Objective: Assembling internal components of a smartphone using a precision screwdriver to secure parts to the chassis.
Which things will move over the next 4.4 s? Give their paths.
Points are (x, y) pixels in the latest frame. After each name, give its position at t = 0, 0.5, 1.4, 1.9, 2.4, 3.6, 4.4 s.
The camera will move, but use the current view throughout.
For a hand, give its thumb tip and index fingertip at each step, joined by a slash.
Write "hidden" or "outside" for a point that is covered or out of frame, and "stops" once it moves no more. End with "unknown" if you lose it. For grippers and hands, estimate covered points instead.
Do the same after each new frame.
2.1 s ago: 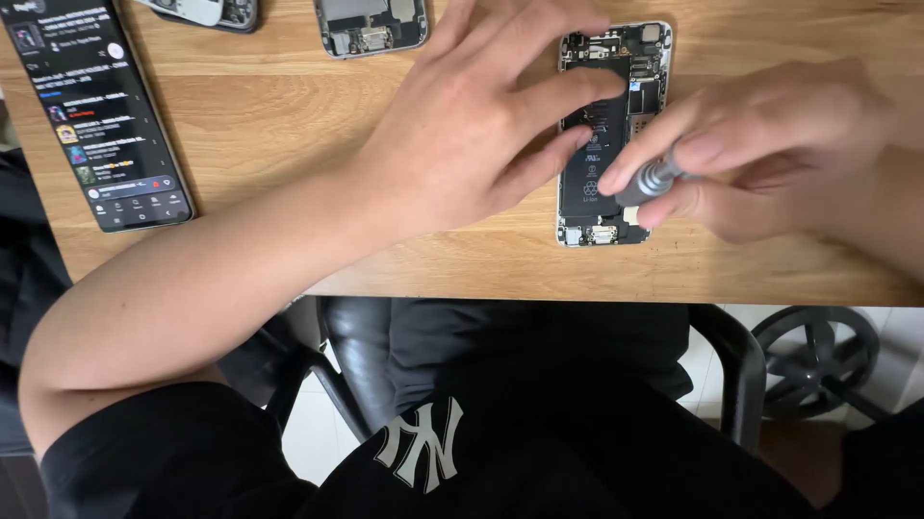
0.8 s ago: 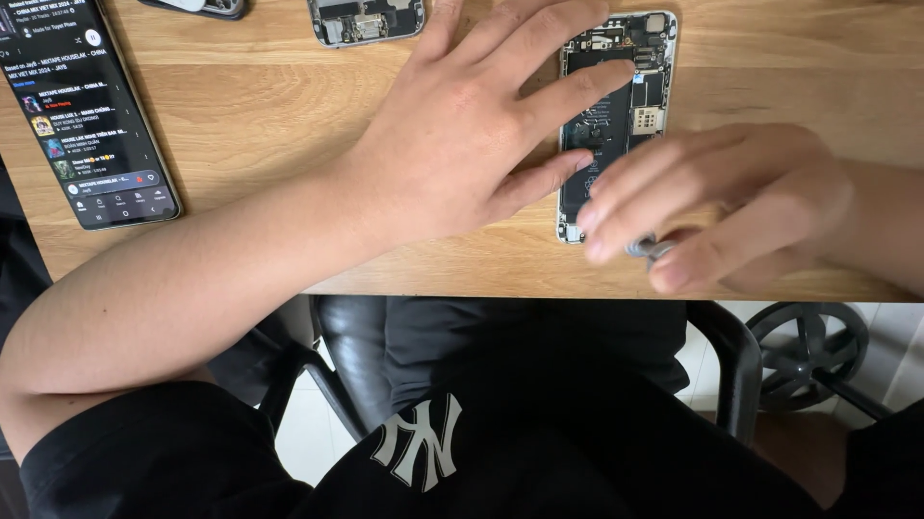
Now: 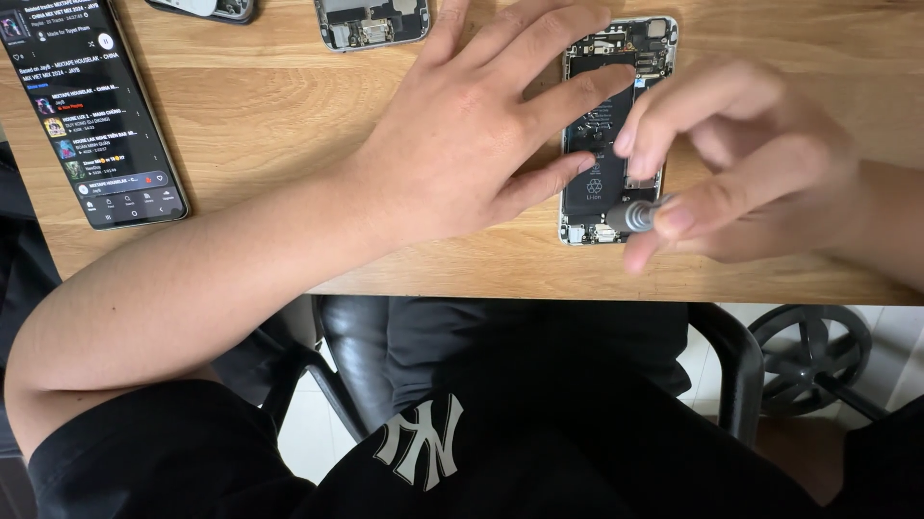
gray precision screwdriver: (638, 216) (636, 215) (673, 123) (627, 190) (626, 193) (639, 222) (626, 207)
left hand: (594, 159)/(621, 72) (587, 160)/(617, 73) (593, 163)/(616, 75) (588, 161)/(615, 76) (589, 183)/(627, 88) (589, 219)/(642, 81) (593, 209)/(650, 93)
right hand: (630, 273)/(673, 225) (670, 188)/(672, 220) (647, 177)/(719, 61) (644, 209)/(638, 176) (645, 218)/(635, 180) (641, 291)/(658, 241) (654, 203)/(640, 202)

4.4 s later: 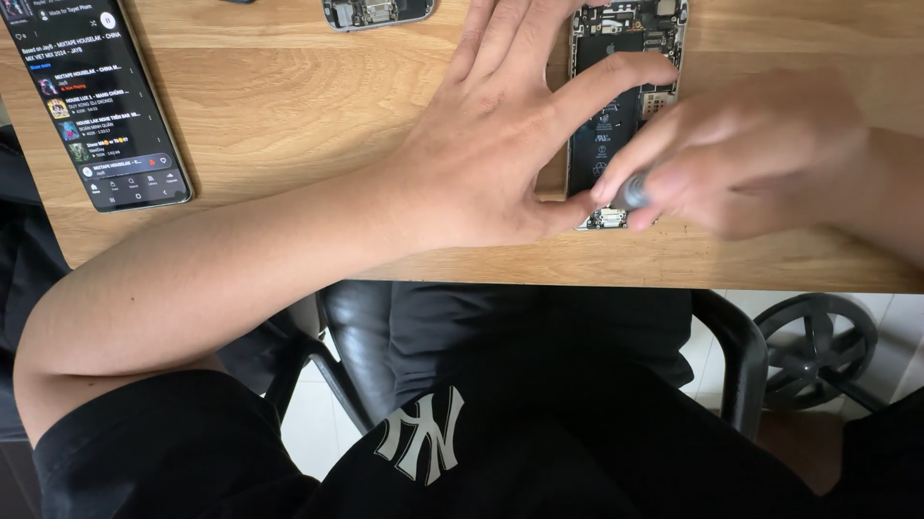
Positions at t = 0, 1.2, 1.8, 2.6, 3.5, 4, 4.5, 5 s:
gray precision screwdriver: (635, 190) outside outside outside outside outside outside outside
left hand: (601, 194)/(662, 73) (635, 133)/(656, 91) (494, 178)/(477, 211) (535, 21)/(579, 9) (512, 37)/(541, 17) (587, 131)/outside (584, 177)/outside (585, 181)/outside
right hand: (663, 188)/(650, 184) outside outside outside outside outside outside (601, 56)/outside

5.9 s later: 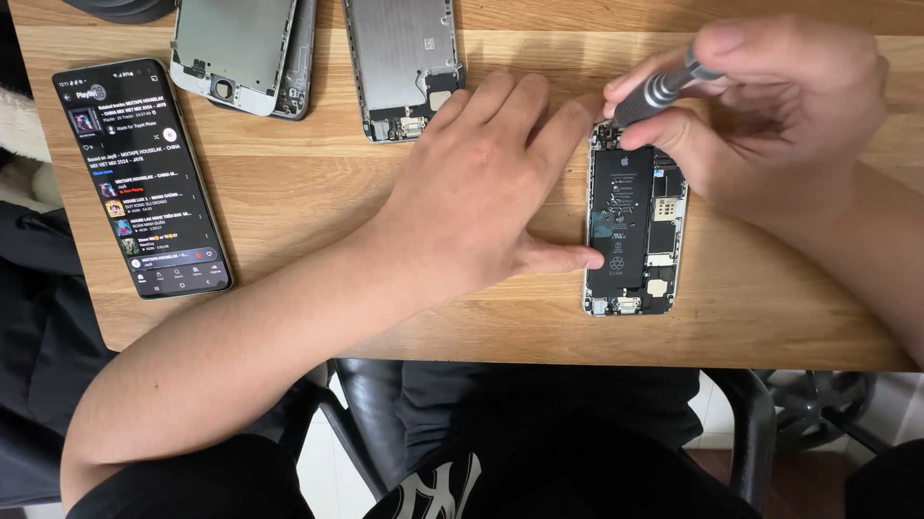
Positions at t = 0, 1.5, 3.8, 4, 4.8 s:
gray precision screwdriver: (658, 91) (762, 3) (775, 44) (740, 100) (701, 153)
left hand: (600, 268)/(583, 109) (482, 132)/(503, 119) unknown
right hand: (621, 134)/(702, 48) (706, 55)/outside (718, 66)/(714, 51) (677, 131)/(702, 131) (665, 195)/(778, 111)

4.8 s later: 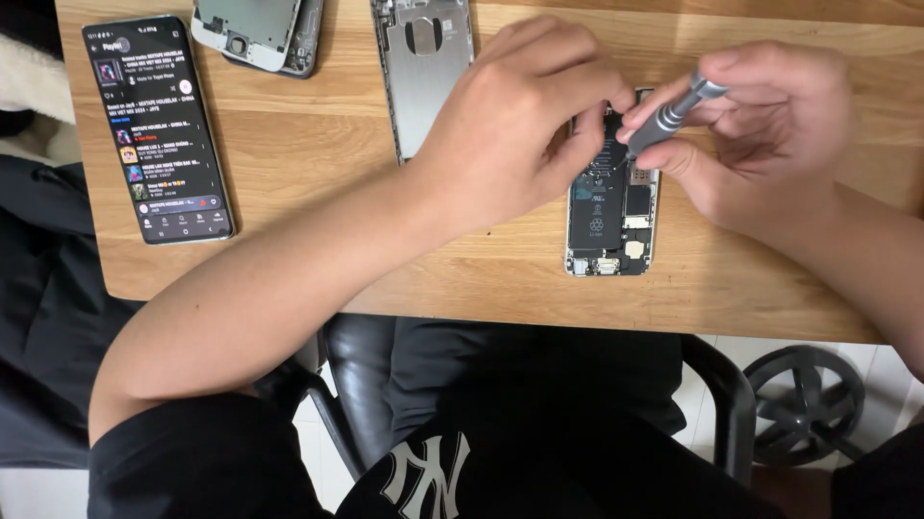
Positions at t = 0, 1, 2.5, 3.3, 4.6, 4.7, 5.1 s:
gray precision screwdriver: (668, 118) (772, 99) (763, 123) (644, 236) (670, 264) (674, 266) (624, 252)
open smartphone chassis with black battery: (614, 185) (616, 186) (614, 184) (619, 156) stops
left hand: (594, 95)/(620, 110) (652, 169)/(646, 157) (584, 309)/(651, 101) (571, 273)/(629, 82) (568, 277)/(627, 81) (566, 275)/(626, 81) (576, 271)/(629, 77)
right hand: (639, 162)/(729, 74) (712, 120)/(902, 31) (694, 145)/(749, 125) (669, 265)/(669, 230) (687, 284)/(643, 261) (687, 290)/(636, 266) (637, 266)/(595, 242)

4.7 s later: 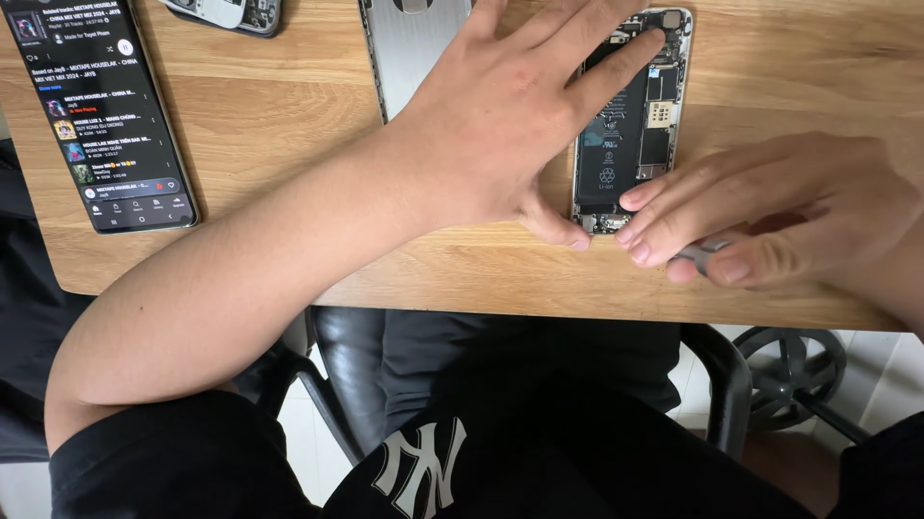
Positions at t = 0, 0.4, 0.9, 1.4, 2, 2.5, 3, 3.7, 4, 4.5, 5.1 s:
gray precision screwdriver: (697, 252) (636, 234) (724, 37) (728, 45) (794, 42) (798, 51) (779, 59) (783, 73) (679, 175) (629, 204) (611, 209)
left hand: (571, 258)/(649, 34) (582, 254)/(653, 29) (584, 249)/(656, 35) (597, 255)/(663, 33) (661, 141)/(657, 127) (659, 137)/(658, 130) (657, 138)/(656, 133) (644, 174)/(684, 52) (608, 87)/(639, 27) (603, 94)/(628, 38) (571, 64)/(629, 35)
right hand: (712, 280)/(653, 252) (650, 249)/(603, 222) (660, 84)/outside (660, 94)/outside (689, 98)/outside (715, 97)/outside (891, 17)/(755, 75) (690, 115)/outside (665, 210)/(690, 164) (662, 206)/(619, 191) (638, 208)/(583, 202)

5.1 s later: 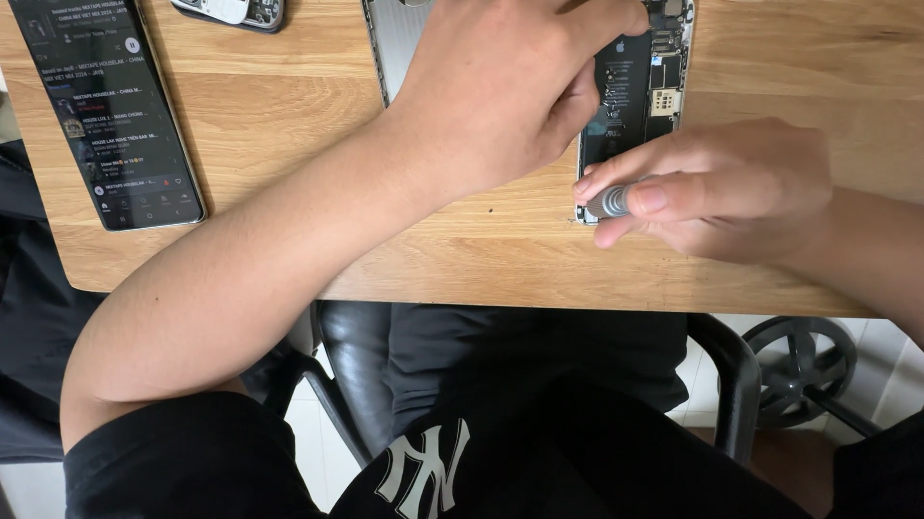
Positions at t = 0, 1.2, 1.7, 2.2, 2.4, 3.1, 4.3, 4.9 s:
gray precision screwdriver: (614, 202) (644, 228) (626, 214) (716, 29) (709, 29) (761, 7) (766, 11) (772, 37)
open smartphone chassis with black battery: (632, 110) (643, 113) (645, 116) (647, 117) stops
left hand: (571, 56)/(628, 26) (580, 65)/(628, 34) (607, 81)/(616, 30) (621, 75)/(614, 37) (621, 78)/(618, 42) (605, 101)/(649, 78) (653, 124)/(651, 113) (641, 164)/(671, 59)
right hand: (641, 199)/(585, 196) (659, 249)/(630, 235) (650, 214)/(615, 229) (658, 71)/outside (658, 69)/outside (695, 53)/outside (690, 62)/outside (680, 87)/(747, 37)

